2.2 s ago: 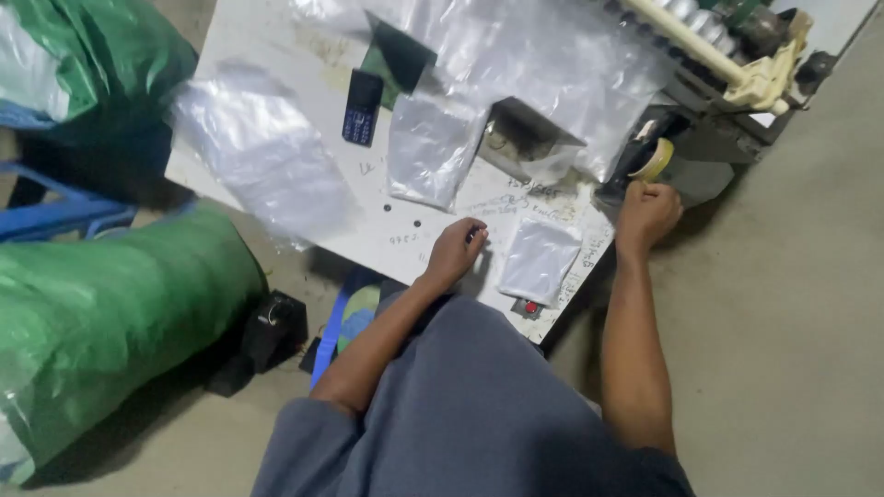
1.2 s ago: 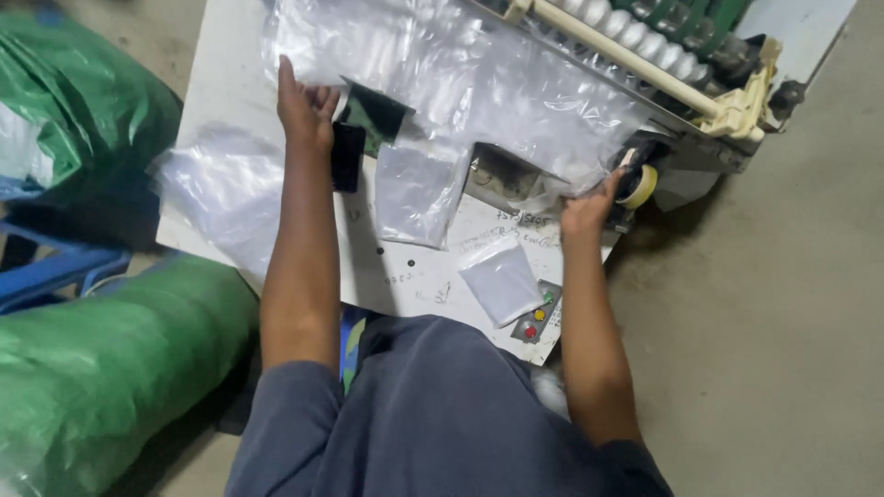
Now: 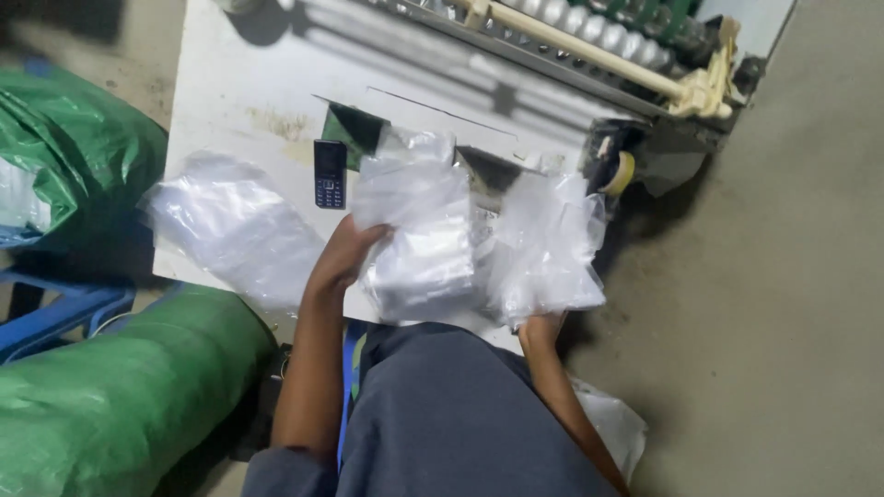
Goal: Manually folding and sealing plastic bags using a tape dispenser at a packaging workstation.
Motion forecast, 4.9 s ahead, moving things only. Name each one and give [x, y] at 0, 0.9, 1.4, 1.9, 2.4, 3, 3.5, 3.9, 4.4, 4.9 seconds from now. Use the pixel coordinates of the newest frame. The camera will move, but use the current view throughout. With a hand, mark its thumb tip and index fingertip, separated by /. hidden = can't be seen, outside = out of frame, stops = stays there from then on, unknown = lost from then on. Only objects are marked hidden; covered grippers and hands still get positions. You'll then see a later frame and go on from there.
stack of clear plastic bags: [546, 248] [538, 360] [517, 359] [525, 376] [534, 375] [543, 379] [521, 343] [515, 364] [507, 314] [504, 261]
single clear plastic bag: hidden hidden hidden [621, 275] [637, 283] hidden hidden hidden hidden hidden
left hand: [403, 224]/[393, 208] [528, 365]/[531, 354] [507, 384]/[512, 352] [503, 401]/[508, 372] [536, 399]/[541, 384] [554, 425]/[558, 382] [514, 396]/[510, 375] [519, 354]/[496, 357] [515, 322]/[479, 281] [509, 128]/[509, 117]
right hand: [510, 279]/[501, 275] [577, 314]/[583, 303] [606, 306]/[578, 329] [646, 319]/[652, 312] [642, 321]/[641, 316] [599, 386]/[581, 347] [557, 387]/[550, 351] [533, 364]/[514, 354] [519, 332]/[527, 307] [579, 192]/[595, 163]

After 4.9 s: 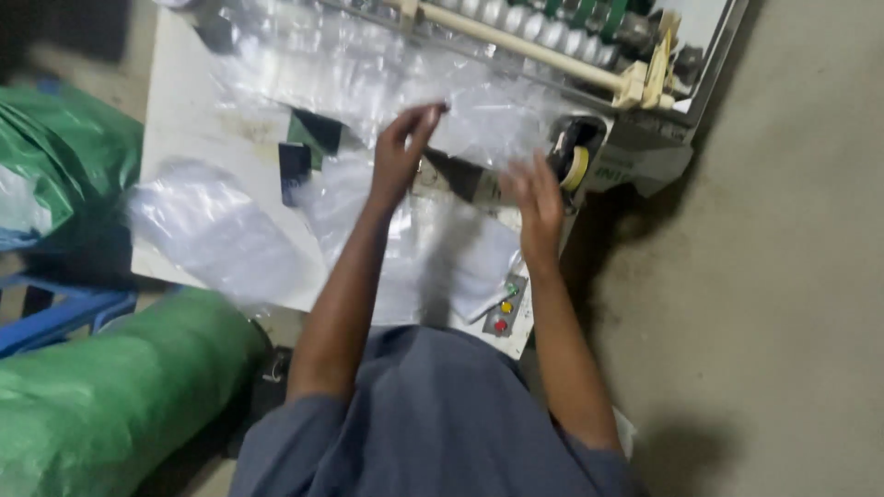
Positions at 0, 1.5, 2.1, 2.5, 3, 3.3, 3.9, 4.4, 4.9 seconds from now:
stack of clear plastic bags: [467, 260] [467, 260] [467, 260] [467, 260] [467, 260] [473, 263] [466, 268] [443, 312] [464, 293]
left hand: [440, 128]/[443, 118] [374, 224]/[386, 226] [305, 291]/[322, 287] [288, 315]/[307, 308] [339, 310]/[344, 304] [446, 284]/[441, 288] [455, 314]/[424, 280] [436, 325]/[433, 315] [336, 291]/[335, 289]
right hand: [521, 190]/[537, 161] [761, 19]/[763, 3] outside outside [652, 192]/[647, 196] [527, 264]/[539, 257] [468, 289]/[483, 269] [415, 337]/[435, 314] [428, 319]/[448, 302]

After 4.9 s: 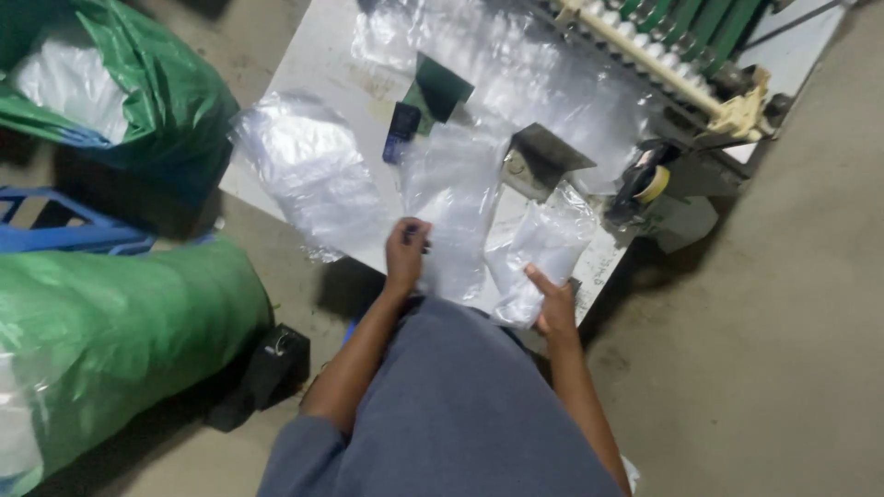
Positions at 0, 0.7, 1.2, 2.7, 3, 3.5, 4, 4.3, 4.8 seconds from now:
stack of clear plastic bags: [546, 255] [558, 261] [472, 251] [476, 286] stops
single clear plastic bag: hidden hidden hidden hidden hidden [633, 157] [539, 274] [533, 265] [443, 233]
left hand: [428, 227]/[425, 225] [372, 209]/[356, 207] [453, 231]/[451, 231] [423, 226]/[411, 216] [421, 217]/[397, 209] [422, 214]/[399, 211] [536, 279]/[515, 259] [509, 280]/[501, 282] [457, 254]/[448, 251]
right hand: [520, 264]/[532, 258] [533, 255]/[554, 253] [456, 255]/[476, 242] [546, 283]/[550, 275] [614, 213]/[616, 208] [619, 209]/[614, 209] [512, 316]/[517, 316] [554, 279]/[551, 284] [497, 271]/[502, 260]

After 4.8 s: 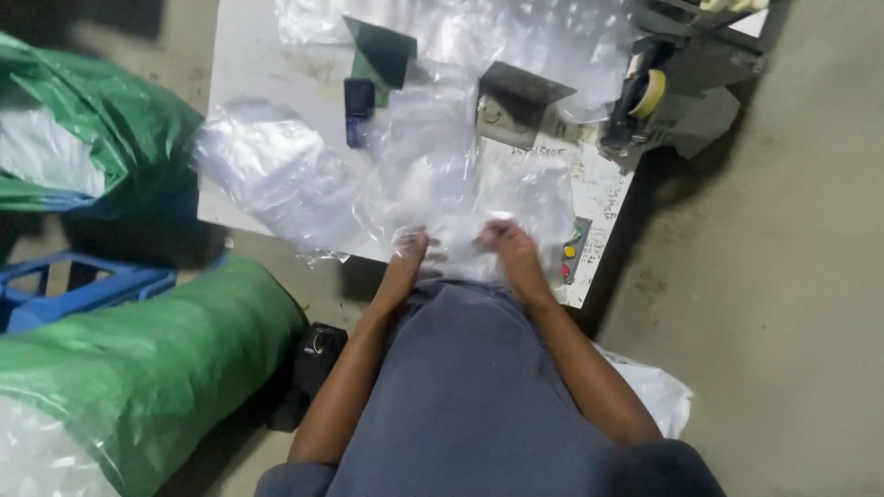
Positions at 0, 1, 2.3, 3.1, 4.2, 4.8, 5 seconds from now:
stack of clear plastic bags: [425, 159] [425, 159] [425, 159] [425, 159] [438, 177] [491, 259] [502, 270]
single clear plastic bag: [421, 214] [154, 463] hidden hidden hidden hidden hidden
left hand: [438, 234]/[432, 231] [408, 184]/[374, 175] [478, 17]/[470, 27] [408, 170]/[386, 162] [450, 189]/[427, 194] [468, 289]/[449, 301] [473, 288]/[470, 282]
right hand: [486, 240]/[490, 227] [532, 226]/[535, 225] [600, 98]/[605, 88] [521, 224]/[542, 208] [586, 210]/[593, 198] [565, 235]/[549, 231] [534, 259]/[505, 254]

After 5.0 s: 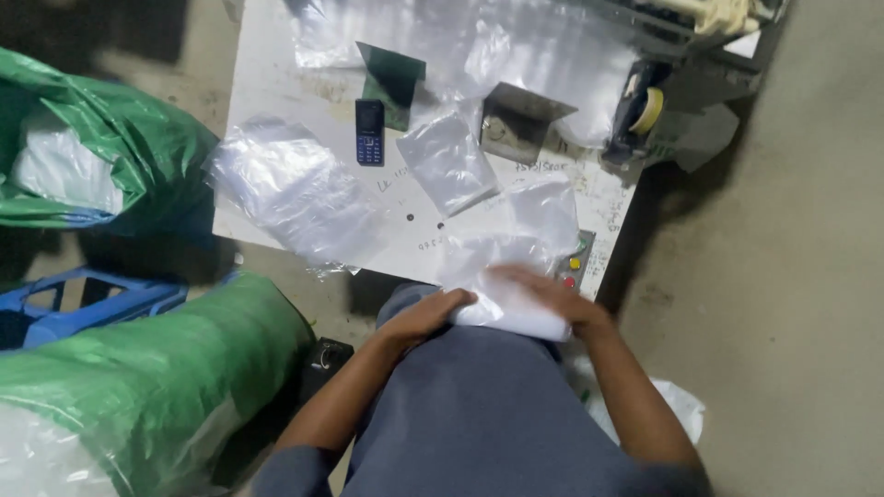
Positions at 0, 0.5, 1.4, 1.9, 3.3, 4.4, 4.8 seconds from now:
stack of clear plastic bags: [504, 287] [493, 301] [578, 221] [550, 194] stops
stack of clear plastic bags: [559, 58] [559, 58] [559, 58] [559, 58] [593, 89] [743, 175] [605, 217]
stack of clear plastic bags: [387, 30] [387, 30] [387, 30] [387, 30] outside [452, 182] [452, 182]
left hand: [476, 304]/[474, 298] [475, 281]/[449, 251] [475, 273]/[482, 265] [486, 274]/[495, 241] outside/[311, 24] [515, 185]/[513, 173] [471, 266]/[444, 188]
right hand: [536, 276]/[508, 271] [529, 312]/[527, 301] [582, 245]/[596, 237] [513, 265]/[548, 270] [623, 111]/[652, 132] [777, 222]/[786, 205] [623, 303]/[614, 276]

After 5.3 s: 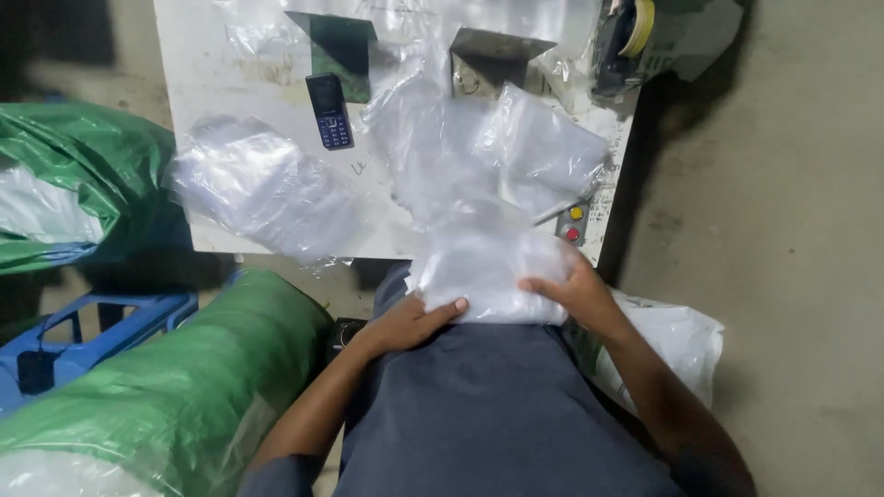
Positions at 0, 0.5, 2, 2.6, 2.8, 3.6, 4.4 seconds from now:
stack of clear plastic bags: [490, 269] [482, 285] [484, 220] [513, 216] stops
single clear plastic bag: hidden hidden hidden hidden hidden [537, 10] [537, 204]
left hand: [460, 304]/[466, 304] [459, 313]/[437, 241] [455, 201]/[458, 196] [349, 213]/[342, 218] [351, 212]/[342, 216] [420, 171]/[408, 168] [541, 165]/[540, 175]
right hand: [522, 283]/[534, 246] [524, 277]/[493, 278] [460, 224]/[481, 201] [511, 224]/[532, 197] [564, 122]/[565, 120] [547, 53]/[568, 35] [532, 242]/[543, 244]

